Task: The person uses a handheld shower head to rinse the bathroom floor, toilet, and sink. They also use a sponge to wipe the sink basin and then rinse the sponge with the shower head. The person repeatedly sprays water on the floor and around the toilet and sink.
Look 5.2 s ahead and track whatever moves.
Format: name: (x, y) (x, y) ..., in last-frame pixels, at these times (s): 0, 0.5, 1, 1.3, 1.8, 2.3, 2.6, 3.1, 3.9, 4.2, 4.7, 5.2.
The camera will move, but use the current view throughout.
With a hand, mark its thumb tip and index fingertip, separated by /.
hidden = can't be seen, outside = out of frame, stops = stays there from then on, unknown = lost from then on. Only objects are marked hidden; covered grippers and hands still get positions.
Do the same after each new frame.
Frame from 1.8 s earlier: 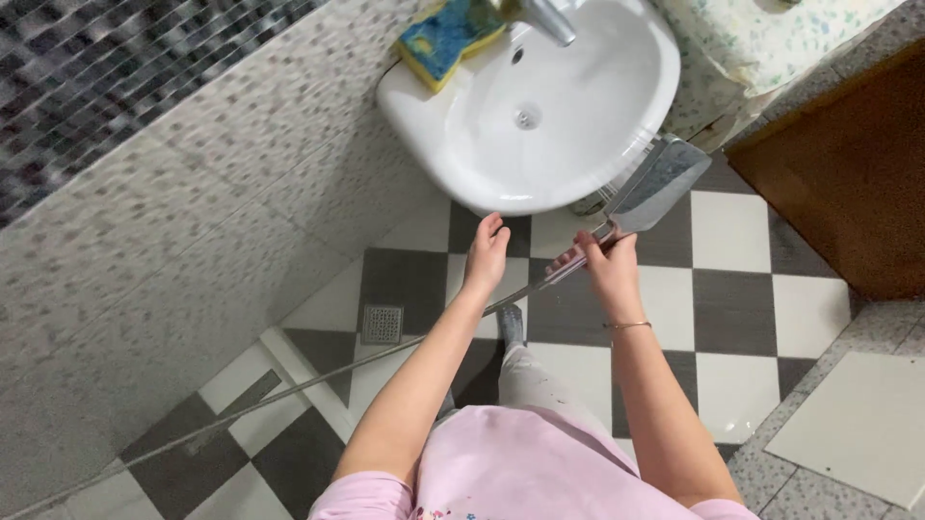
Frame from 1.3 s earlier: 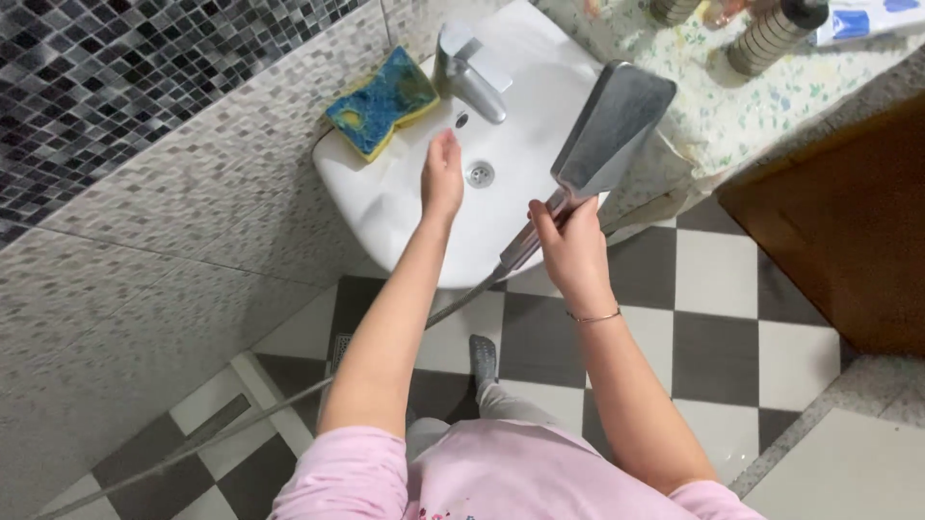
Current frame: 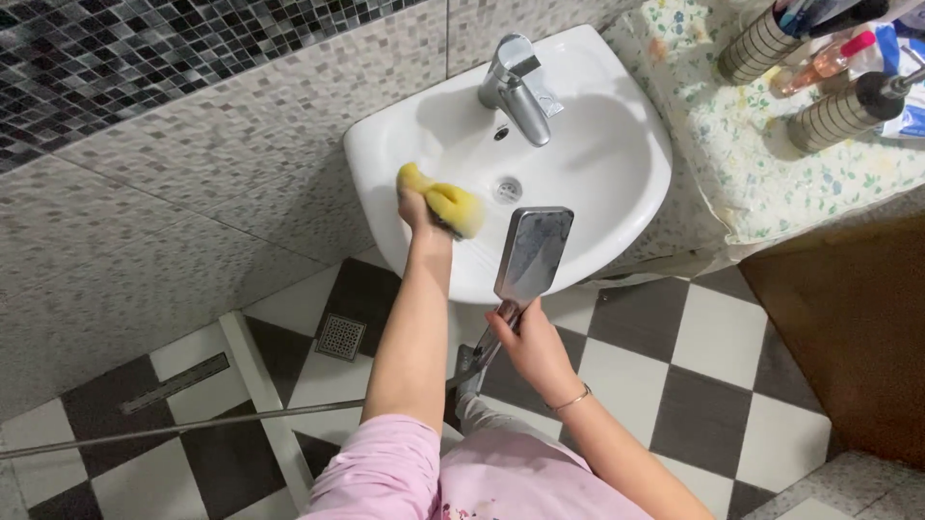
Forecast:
chrome handheld shower head with hose: (532, 257) (543, 221) (514, 199) (498, 254) (458, 332) (411, 386) (415, 393) (405, 404) (408, 415) (435, 422) (518, 452) (575, 513)
yellow and blue sponge: (442, 202) (483, 250) (449, 228) (419, 194) (401, 259) (388, 315) (380, 317) (374, 318) (374, 344) (405, 347) (487, 367) (585, 381)
left hand: (427, 168)/(428, 178) (470, 215)/(480, 219) (476, 227)/(460, 228) (415, 169)/(418, 175) (415, 241)/(413, 239) (399, 300)/(402, 301) (373, 282)/(382, 298) (382, 298)/(387, 299) (375, 310)/(385, 324) (424, 341)/(411, 332) (505, 345)/(500, 358) (601, 388)/(572, 347)
right hand: (487, 317)/(514, 312) (497, 280)/(517, 272) (477, 265)/(494, 247) (461, 317)/(483, 302) (407, 385)/(436, 380) (363, 437)/(388, 434) (365, 447)/(395, 436) (354, 456)/(385, 460) (368, 470)/(389, 470) (395, 472)/(414, 472) (468, 483)/(482, 489) (522, 507)/outside

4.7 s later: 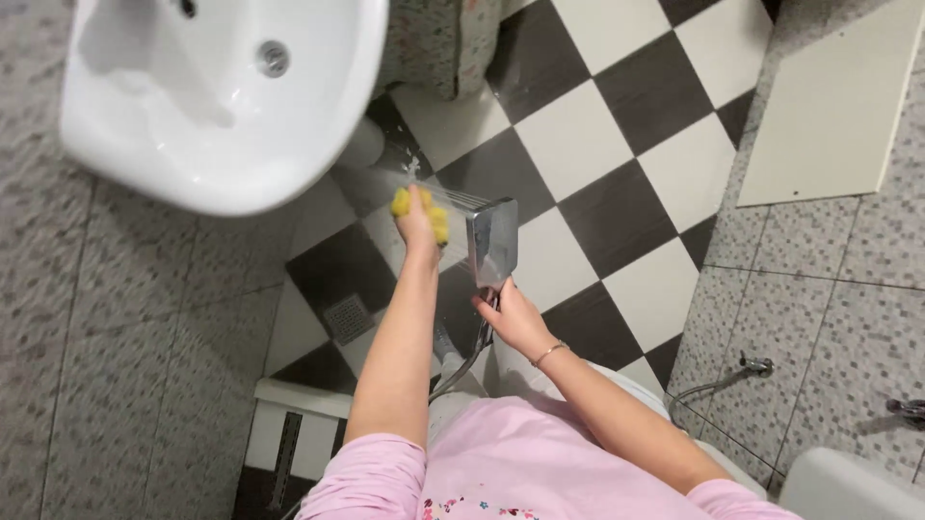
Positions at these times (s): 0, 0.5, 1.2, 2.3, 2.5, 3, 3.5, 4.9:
chrome handheld shower head with hose: (493, 244) (587, 242) (508, 244) (446, 226) (442, 195) (449, 180) (409, 73) (420, 308)
yellow and blue sponge: (421, 215) (498, 165) (570, 197) stops
left hand: (417, 185)/(426, 199) (533, 140)/(486, 136) (470, 206)/(480, 198) (340, 313)/(355, 303) (347, 309)/(361, 300) (348, 315)/(361, 306) (344, 317)/(358, 307) (402, 374)/(391, 354)
right hand: (477, 301)/(495, 295) (544, 279)/(563, 287) (483, 296)/(503, 295) (402, 283)/(429, 275) (398, 262)/(431, 255) (409, 254)/(441, 231) (382, 181)/(415, 166) (407, 261)/(385, 254)

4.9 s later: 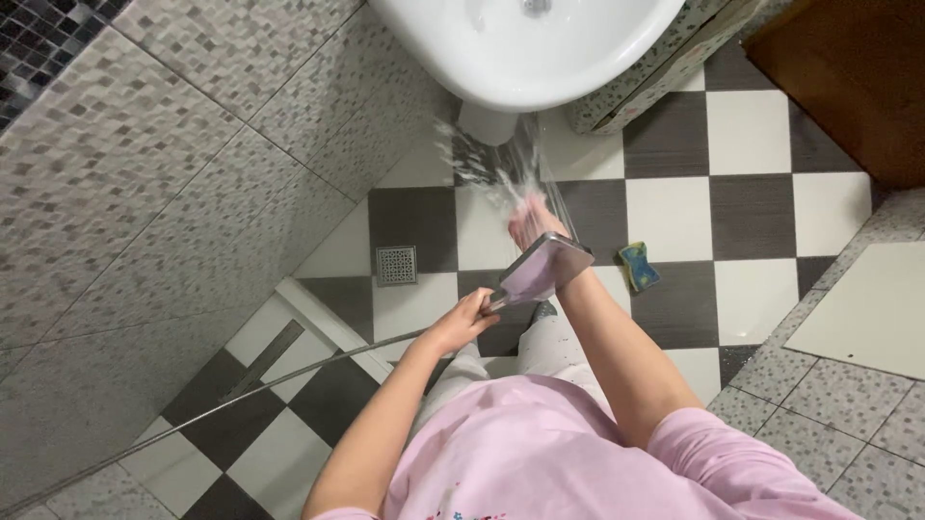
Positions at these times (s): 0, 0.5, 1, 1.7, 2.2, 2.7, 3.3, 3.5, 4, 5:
chrome handheld shower head with hose: (543, 270) (542, 243) (543, 242) (531, 210) (518, 124) (649, 32) (655, 11) (564, 100) (621, 25) (625, 139)
left hand: (496, 319)/(492, 298) (484, 281)/(487, 262) (480, 274)/(480, 256) (429, 300)/(406, 280) (443, 145)/(457, 132) (520, 12)/(531, 13) (597, 143)/(576, 141) (550, 206)/(528, 212) (546, 156)/(505, 134) (584, 212)/(569, 187)
right hand: (538, 228)/(522, 213) (498, 283)/(501, 271) (485, 256)/(495, 258) (473, 238)/(486, 248) (479, 200)/(504, 197) (584, 116)/(602, 127) (595, 90)/(607, 96) (541, 165)/(555, 166) (558, 93)/(570, 92) (572, 181)/(585, 188)

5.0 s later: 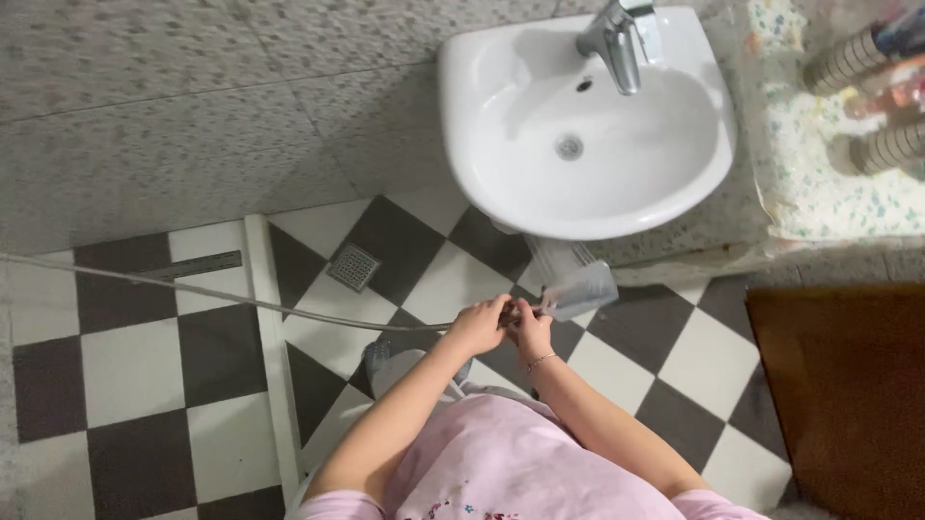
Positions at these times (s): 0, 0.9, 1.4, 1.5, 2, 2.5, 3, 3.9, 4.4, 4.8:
chrome handheld shower head with hose: (577, 292) (563, 326) (277, 239) (238, 257) (237, 354) (211, 432) (221, 485) outside outside (158, 519)
left hand: (505, 325)/(509, 298) (485, 352)/(470, 345) (276, 394)/(251, 384) (239, 424)/(215, 420) (214, 472)/(198, 483) (242, 488)/(256, 481) outside/(220, 519) outside outside outside
right hand: (517, 294)/(527, 308) (507, 327)/(511, 337) (301, 280)/(312, 253) (278, 280)/(279, 244) (257, 331)/(250, 318) (215, 401)/(210, 388) (227, 450)/(216, 439) (175, 517)/(175, 502) (167, 510)/(167, 494) (176, 493)/(176, 477)

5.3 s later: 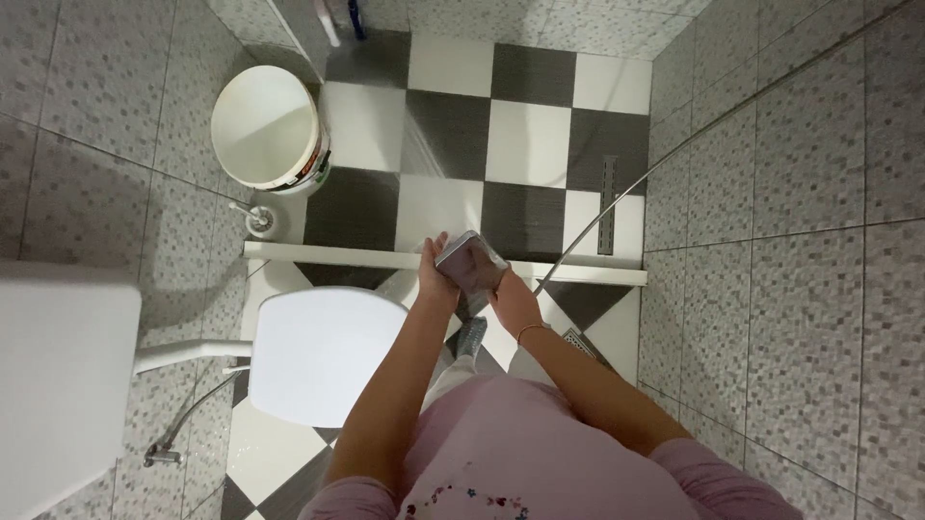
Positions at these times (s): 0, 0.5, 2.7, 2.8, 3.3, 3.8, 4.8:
chrome handheld shower head with hose: (470, 264) (479, 258) (613, 292) (617, 291) (627, 302) (620, 317) (639, 339)
left hand: (427, 241)/(444, 233) (448, 229)/(463, 225) (551, 239)/(555, 242) (550, 242)/(553, 246) (543, 250)/(548, 255) (539, 255)/(543, 260) (476, 280)/(481, 283)
right hand: (487, 288)/(498, 290) (495, 290)/(507, 293) (600, 323)/(614, 327) (611, 321)/(625, 328) (618, 331)/(633, 339) (611, 347)/(643, 346) (627, 375)/(652, 375)

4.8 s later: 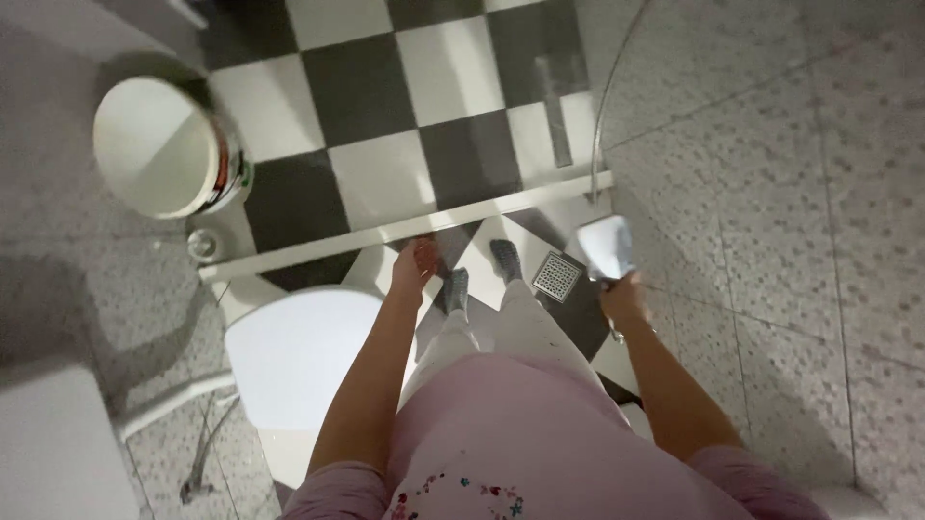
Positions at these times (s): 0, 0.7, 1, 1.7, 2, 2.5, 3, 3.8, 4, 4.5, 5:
chrome handheld shower head with hose: (606, 247) (379, 260) (335, 279) (446, 231) (626, 222) (657, 182) outside hidden hidden hidden hidden
left hand: (420, 240)/(428, 240) (336, 328)/(349, 319) (330, 338)/(343, 327) (353, 318)/(366, 311) (375, 278)/(385, 276) (413, 237)/(417, 240) (478, 28)/(495, 16) unknown
right hand: (600, 287)/(626, 279) (416, 280)/(418, 245) (375, 294)/(374, 253) (484, 263)/(486, 230) (628, 265)/(646, 252) (623, 227)/(647, 227) outside unknown

